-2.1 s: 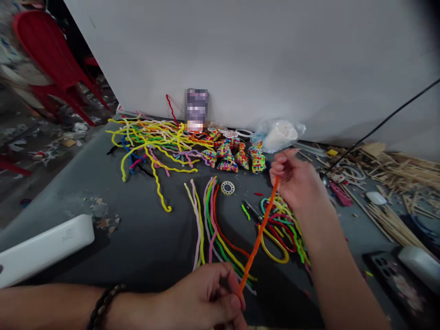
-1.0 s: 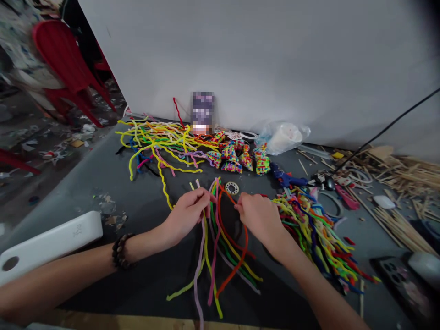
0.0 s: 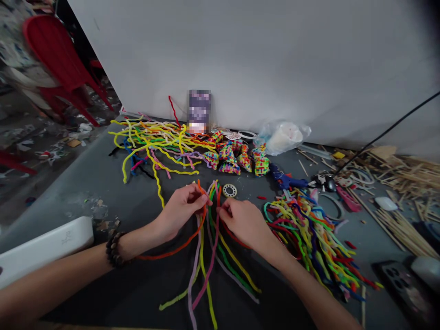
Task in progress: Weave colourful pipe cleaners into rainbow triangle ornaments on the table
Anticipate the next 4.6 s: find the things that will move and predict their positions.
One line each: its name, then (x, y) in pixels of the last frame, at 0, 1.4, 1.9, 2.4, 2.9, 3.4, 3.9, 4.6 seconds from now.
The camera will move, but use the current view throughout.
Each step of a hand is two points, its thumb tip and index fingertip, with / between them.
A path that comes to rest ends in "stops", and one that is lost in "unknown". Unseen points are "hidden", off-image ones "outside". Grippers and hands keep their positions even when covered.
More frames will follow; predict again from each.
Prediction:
orange pipe cleaner: (184, 246) (180, 244) (177, 256) (192, 246) (219, 217) (231, 220) (234, 224) (176, 233)
orange pipe cleaner: (230, 235) (187, 262) (184, 256) (195, 247) (224, 215) (234, 225) (245, 239) (191, 247)
left hand: (212, 196)/(207, 199) (227, 216)/(218, 229) (228, 216)/(224, 231) (229, 217)/(222, 227) (221, 219)/(220, 238) (220, 224)/(218, 244) (224, 221)/(228, 234) (227, 225)/(224, 223)
right hand: (223, 208)/(226, 213) (227, 216)/(215, 193) (224, 206)/(223, 208) (236, 191)/(236, 195) (247, 182)/(256, 185) (267, 175)/(275, 175) (266, 174)/(269, 175) (219, 203)/(215, 202)

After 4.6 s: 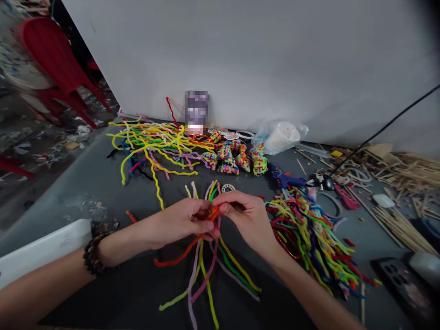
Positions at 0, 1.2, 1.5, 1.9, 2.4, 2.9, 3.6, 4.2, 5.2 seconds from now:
orange pipe cleaner: (175, 234) (179, 273) (175, 276) (174, 270) (153, 233) (158, 274) (165, 284) stops
orange pipe cleaner: (190, 247) (229, 166) (197, 128) (193, 142) stops
yellow pipe cleaner: (159, 165) (159, 165) (159, 165) (157, 165) (162, 151) (198, 142) (162, 181) (138, 204) (167, 207)
left hand: (225, 225)/(223, 223) (234, 244)/(222, 256) (239, 245)/(224, 267) (231, 237)/(224, 258) (197, 202)/(201, 202) (191, 204)/(193, 192) (208, 209)/(206, 211) (202, 211)/(205, 221) (200, 218)/(209, 233)
right hand: (217, 203)/(214, 202) (254, 160)/(251, 162) (221, 141)/(221, 132) (184, 177)/(183, 179) (201, 157)/(200, 161) (256, 160)/(250, 160) (220, 208)/(208, 199) (210, 207)/(216, 208) (218, 203)/(234, 202)

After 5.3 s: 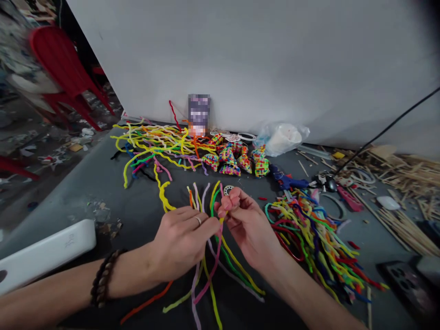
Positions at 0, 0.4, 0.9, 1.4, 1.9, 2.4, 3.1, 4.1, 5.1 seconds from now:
yellow pipe cleaner: (170, 208) (192, 204) (202, 241) (212, 208) (227, 246) (221, 201) (237, 250) (229, 198) (256, 198)
left hand: (200, 217)/(210, 231) (203, 206)/(210, 203) (199, 232)/(213, 240) (204, 212)/(212, 202) (201, 247)/(217, 256) (200, 203)/(211, 203) (206, 258)/(222, 269) (188, 209)/(196, 217) (212, 211)/(212, 227)
right hand: (222, 205)/(237, 206) (246, 188)/(255, 194) (235, 205)/(247, 199) (253, 190)/(268, 194) (251, 192)/(267, 190) (271, 190)/(293, 195) (267, 186)/(286, 181) (285, 184)/(302, 172) (329, 181)/(355, 170)

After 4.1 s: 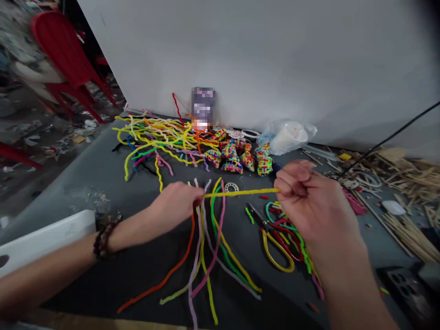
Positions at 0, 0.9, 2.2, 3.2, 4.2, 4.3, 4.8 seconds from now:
orange pipe cleaner: (175, 268) (175, 268) (175, 268) (175, 268) (182, 247) (182, 247) (133, 240)
yellow pipe cleaner: (230, 193) (261, 196) (292, 214) (164, 239) (183, 229) (182, 229) (165, 230)
left hand: (188, 204)/(196, 212) (212, 207)/(211, 223) (227, 255)/(238, 276) (205, 205)/(216, 190) (202, 176)/(195, 182) (203, 178)/(197, 183) (195, 180)/(190, 187)
right hand: (289, 181)/(308, 170) (336, 180)/(365, 169) (377, 169)/(411, 165) (217, 186)/(218, 188) (196, 213)/(197, 217) (195, 214)/(196, 216) (195, 221)/(204, 218)

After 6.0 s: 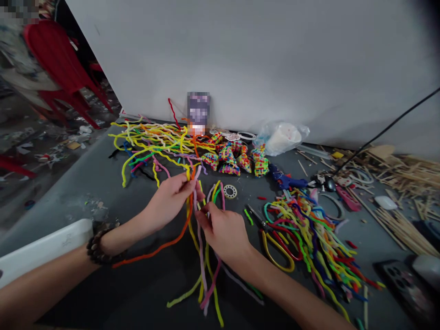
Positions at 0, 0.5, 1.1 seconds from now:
orange pipe cleaner: (175, 240) (170, 224) (173, 220)
yellow pipe cleaner: (192, 234) (174, 236) (183, 252)
lilac pipe cleaner: (200, 240) (176, 241) (180, 250)
pale yellow-green pipe cleaner: (204, 267) (208, 268) (190, 249)

